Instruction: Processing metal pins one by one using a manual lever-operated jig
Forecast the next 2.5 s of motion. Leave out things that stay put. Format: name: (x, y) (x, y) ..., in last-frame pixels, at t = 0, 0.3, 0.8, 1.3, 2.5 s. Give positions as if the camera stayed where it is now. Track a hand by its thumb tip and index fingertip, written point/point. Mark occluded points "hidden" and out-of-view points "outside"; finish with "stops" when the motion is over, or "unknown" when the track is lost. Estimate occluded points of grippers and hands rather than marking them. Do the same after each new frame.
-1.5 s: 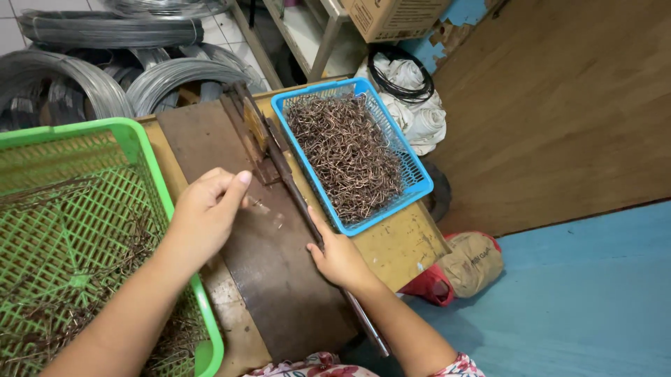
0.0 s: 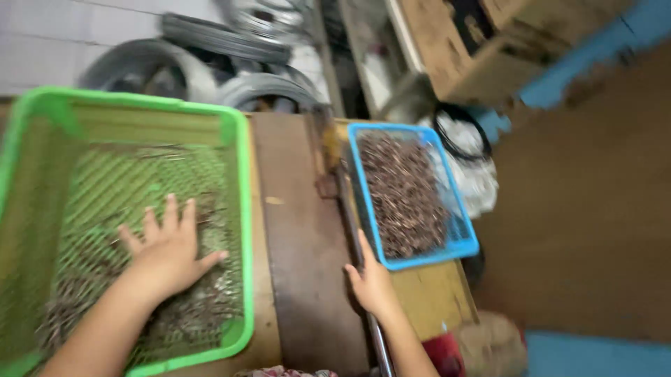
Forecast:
left hand: (229, 253)/(189, 201) (234, 251)/(197, 204) (231, 256)/(204, 208) (228, 251)/(200, 208) (241, 256)/(223, 206)
right hand: (348, 268)/(360, 230) (356, 266)/(368, 230) (360, 255)/(372, 220) stops

